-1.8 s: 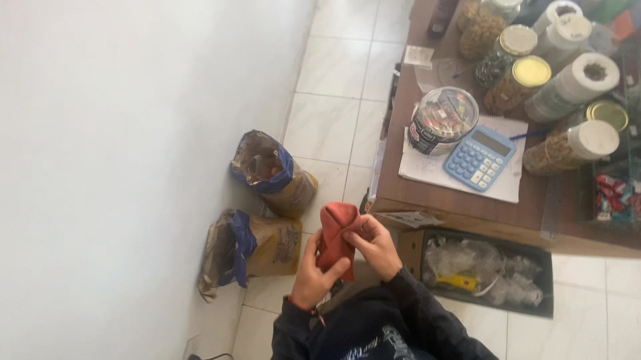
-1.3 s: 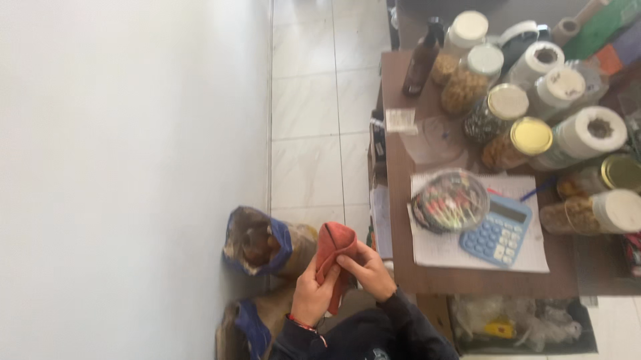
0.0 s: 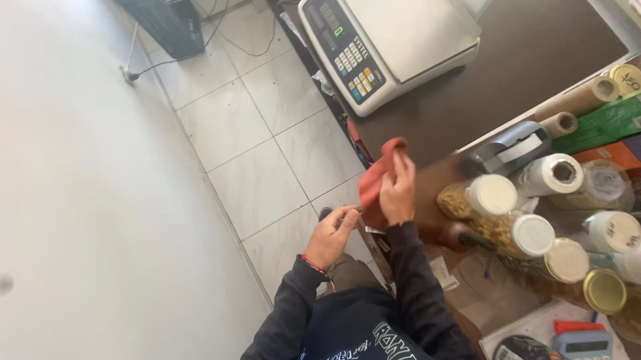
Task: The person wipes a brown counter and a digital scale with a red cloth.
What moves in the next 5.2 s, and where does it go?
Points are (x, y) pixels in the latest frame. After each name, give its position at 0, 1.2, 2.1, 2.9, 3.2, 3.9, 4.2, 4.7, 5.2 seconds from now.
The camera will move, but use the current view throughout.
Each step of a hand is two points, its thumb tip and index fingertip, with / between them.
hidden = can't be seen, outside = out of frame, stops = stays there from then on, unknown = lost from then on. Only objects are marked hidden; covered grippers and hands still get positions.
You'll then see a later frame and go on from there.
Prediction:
red cloth: (379, 183) (348, 147) (292, 146) (299, 94) (286, 61) outside outside outside (317, 27)
white digital scale: (391, 45) (391, 45) (391, 45) (391, 45) (391, 45) (391, 45) (391, 45) (391, 45) (384, 18)
left hand: (353, 211)/(357, 208) (322, 173)/(323, 179) (298, 166)/(302, 169) (305, 112)/(301, 83) (294, 75)/(288, 62) outside outside outside outside
right hand: (382, 175)/(391, 152) (350, 156)/(345, 135) (297, 145)/(291, 135) (308, 98)/(307, 93) (291, 59)/(289, 59) outside outside outside (312, 19)/(328, 31)

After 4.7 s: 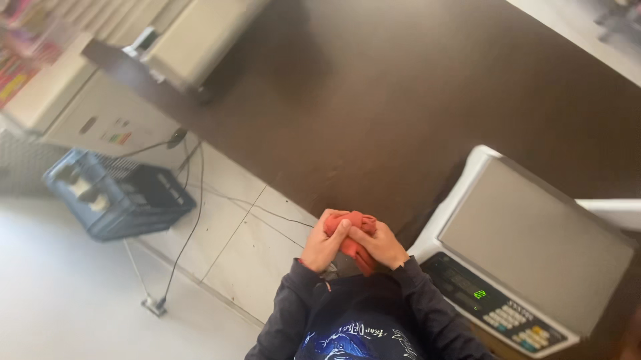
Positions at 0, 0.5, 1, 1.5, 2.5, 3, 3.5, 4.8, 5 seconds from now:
red cloth: (354, 233) (455, 300) (527, 357) (545, 313) (420, 267) (441, 315) (409, 256) (516, 350) (537, 321)
white digital scale: (521, 255) (527, 256) (526, 259) (565, 227) (554, 259) (554, 259) (554, 259) (554, 259) (582, 238)
left hand: (353, 222)/(352, 211) (420, 263)/(428, 242) (423, 280)/(409, 227) (445, 242)/(431, 190) (383, 259)/(382, 250) (372, 255)/(375, 250) (363, 242)/(371, 243) (419, 268)/(433, 254) (440, 249)/(431, 216)
right hand: (346, 229)/(346, 231) (447, 296)/(466, 294) (528, 347)/(552, 349) (550, 305)/(568, 301) (408, 262)/(424, 249) (440, 318)/(438, 305) (409, 262)/(415, 258) (531, 338)/(531, 357) (551, 310)/(560, 317)

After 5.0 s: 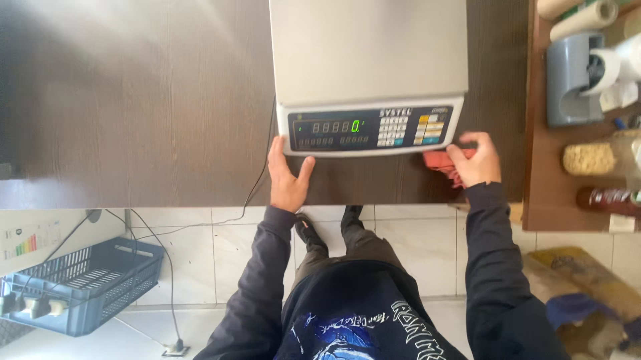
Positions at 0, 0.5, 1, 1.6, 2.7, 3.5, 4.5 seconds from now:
red cloth: (444, 163) (444, 165) (452, 198) (453, 216) (448, 220) (447, 232) (488, 267)
white digital scale: (369, 68) (378, 61) (386, 97) (383, 119) (380, 123) (377, 118) (377, 118)
left hand: (311, 159)/(284, 135) (290, 143)/(273, 122) (298, 166)/(288, 148) (301, 185)/(291, 166) (301, 191)/(288, 169) (323, 216)/(310, 206) (450, 258)/(445, 242)
right hand: (449, 145)/(460, 146) (442, 137)/(449, 116) (446, 171)/(453, 147) (447, 190)/(453, 162) (443, 193)/(451, 168) (466, 202)/(457, 195) (482, 261)/(481, 243)

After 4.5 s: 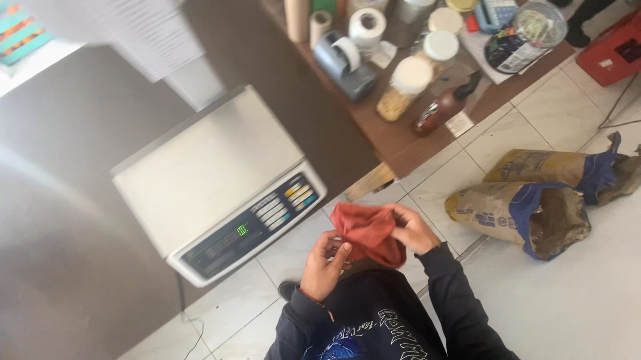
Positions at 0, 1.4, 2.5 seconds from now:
red cloth: (369, 233) (413, 140) (416, 127)
brown spray bottle: (443, 108) (443, 111) (453, 83)
left hand: (350, 245)/(345, 235) (427, 165)/(418, 146) (358, 176)/(345, 153)
right hand: (377, 229)/(371, 216) (418, 135)/(436, 122) (336, 169)/(316, 151)

